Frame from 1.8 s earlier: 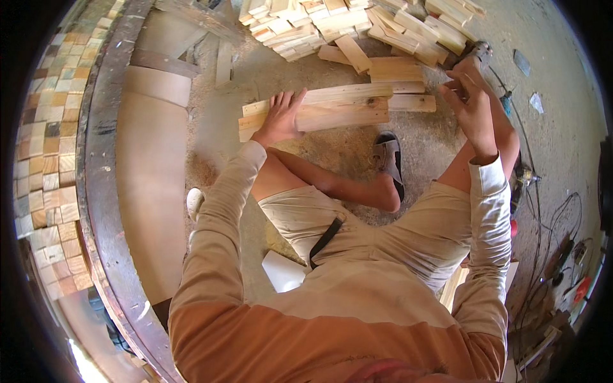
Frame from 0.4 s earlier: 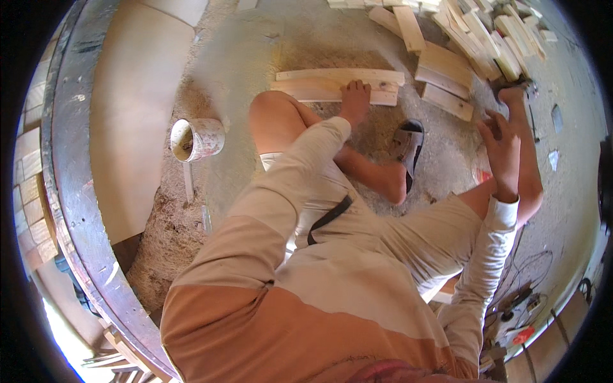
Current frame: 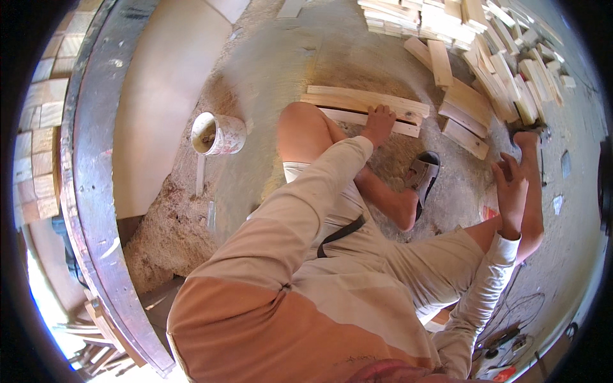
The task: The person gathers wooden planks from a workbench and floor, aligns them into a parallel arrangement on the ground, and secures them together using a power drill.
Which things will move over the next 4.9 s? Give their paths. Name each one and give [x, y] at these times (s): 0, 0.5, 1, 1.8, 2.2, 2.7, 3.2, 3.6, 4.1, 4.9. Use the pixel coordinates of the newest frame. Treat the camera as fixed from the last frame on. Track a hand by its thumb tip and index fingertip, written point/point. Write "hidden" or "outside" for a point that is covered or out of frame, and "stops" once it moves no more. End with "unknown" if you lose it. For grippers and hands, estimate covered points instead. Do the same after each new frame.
bundle of pale wooden planks: hidden hidden hidden hidden hidden hidden hidden hidden [152, 100] [373, 107]
single wooden plank: [362, 120] [392, 146] [276, 148] [266, 166] stops
left hand: [386, 126]/[389, 115] [381, 144]/[378, 139] [366, 143]/[363, 135] [319, 155]/[313, 136] [355, 174]/[348, 157] [339, 164]/[327, 138] [46, 203]/[34, 125] unknown
right hand: [495, 166]/[502, 155] [495, 166]/[500, 154] [484, 162]/[490, 150] [243, 25]/outside unknown

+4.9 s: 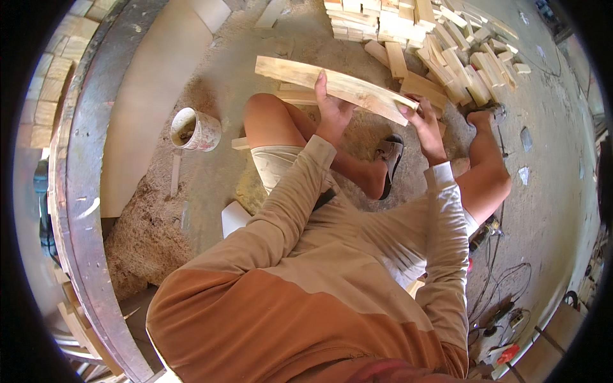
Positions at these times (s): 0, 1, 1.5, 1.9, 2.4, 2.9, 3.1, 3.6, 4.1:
bundle of pale wooden planks: [340, 88] [347, 114] [374, 123] [321, 113] [330, 110] [330, 104] [326, 99] [324, 102] [334, 102]
single wooden plank: [242, 144] [242, 144] [242, 144] [284, 146] [280, 175] stops
left hand: [319, 75]/[340, 65] [354, 115]/[348, 102] [256, 102]/[252, 95] [279, 148]/[285, 138] [302, 139]/[301, 118] [353, 106]/[353, 96] [353, 108]/[352, 95] [294, 87]/[294, 92] [298, 91]/[303, 101]
right hand: [401, 106]/[406, 95] [402, 106]/[398, 123] [406, 110]/[397, 122] [415, 117]/[404, 128] [421, 120]/[412, 131] [407, 114]/[399, 125] [404, 112]/[399, 121] [403, 114]/[399, 125] [410, 116]/[405, 123]

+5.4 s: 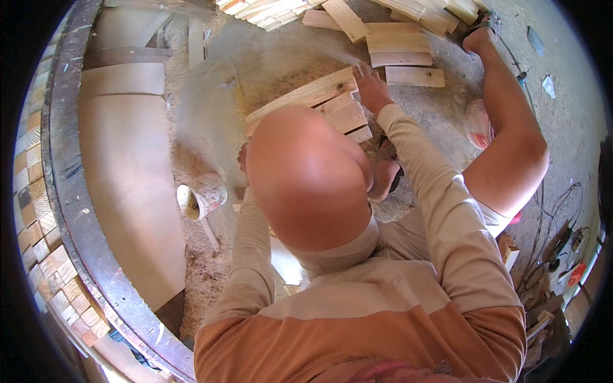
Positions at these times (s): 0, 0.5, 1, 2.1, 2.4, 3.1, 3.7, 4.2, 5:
single wooden plank: [302, 96] [291, 95] [235, 77] hidden hidden hidden hidden hidden hidden
yellow and black cordless drill: hidden hidden hidden hidden [541, 180] [561, 181] [577, 182] [430, 159] [380, 138]
left hand: [268, 149]/[238, 145] [317, 95]/[294, 71] [183, 82]/[190, 84] [271, 167]/[262, 165] [269, 163]/[260, 159] [199, 139]/[188, 132] [346, 149]/[335, 112] [345, 141]/[333, 102] [354, 146]/[341, 106]
right hand: [365, 86]/[356, 66] [337, 66]/[318, 52] [305, 76]/[284, 55] [400, 18]/outside [572, 107]/[577, 85] [511, 160]/[521, 160] [572, 170]/[573, 166] [450, 181]/[453, 147] [404, 159]/[399, 138]

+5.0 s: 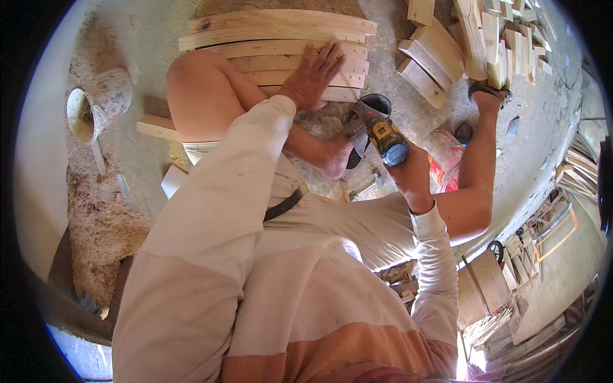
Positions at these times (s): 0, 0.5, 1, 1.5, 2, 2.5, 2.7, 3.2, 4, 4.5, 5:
yellow and black cordless drill: [385, 137] [386, 137] [379, 139] [377, 138] [378, 136] [378, 136] [388, 134] [370, 139] [369, 138] [366, 132] [371, 133]
right hand: [386, 161]/[391, 138] [385, 163]/[390, 137] [383, 156]/[385, 134] [382, 153]/[384, 133] [381, 154]/[383, 125] [380, 153]/[382, 126] [383, 156]/[387, 135] [373, 158]/[373, 134] [374, 156]/[374, 132] [370, 150]/[374, 133] [375, 150]/[376, 129]

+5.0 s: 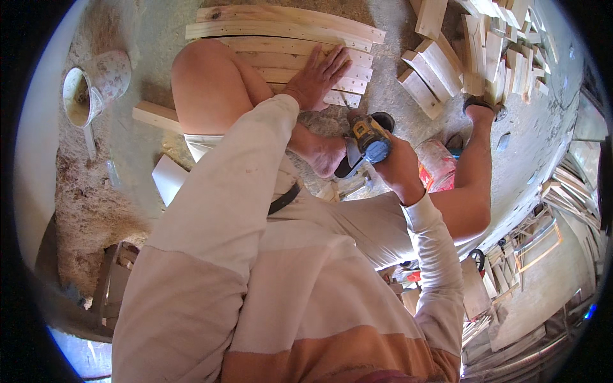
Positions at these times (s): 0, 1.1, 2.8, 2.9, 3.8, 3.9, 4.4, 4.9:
yellow and black cordless drill: [370, 138] [394, 115] [390, 116] [390, 116] [391, 112] [387, 111] [382, 107] [381, 104]
right hand: [371, 154]/[374, 134] [391, 135]/[397, 121] [388, 138]/[390, 123] [388, 138]/[390, 123] [389, 135]/[394, 122] [387, 134]/[392, 121] [383, 129]/[386, 115] [379, 127]/[387, 114]

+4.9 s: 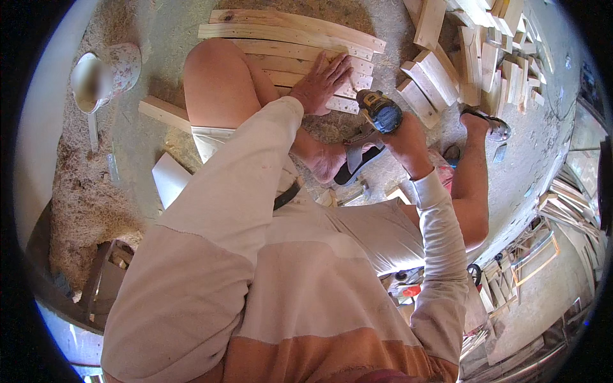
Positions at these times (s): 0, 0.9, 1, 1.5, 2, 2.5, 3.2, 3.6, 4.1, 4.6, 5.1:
yellow and black cordless drill: [380, 111] [404, 111] [403, 110] [400, 109] [411, 115] [394, 115] [389, 106] [387, 108] [386, 109] [394, 114] [403, 115]
right hand: [378, 133]/[386, 121] [396, 133]/[401, 120] [397, 133]/[401, 122] [398, 130]/[403, 122] [400, 135]/[404, 128] [382, 137]/[391, 128] [389, 129]/[393, 119] [379, 131]/[389, 117] [382, 131]/[389, 118] [389, 135]/[395, 124] [396, 138]/[400, 128]

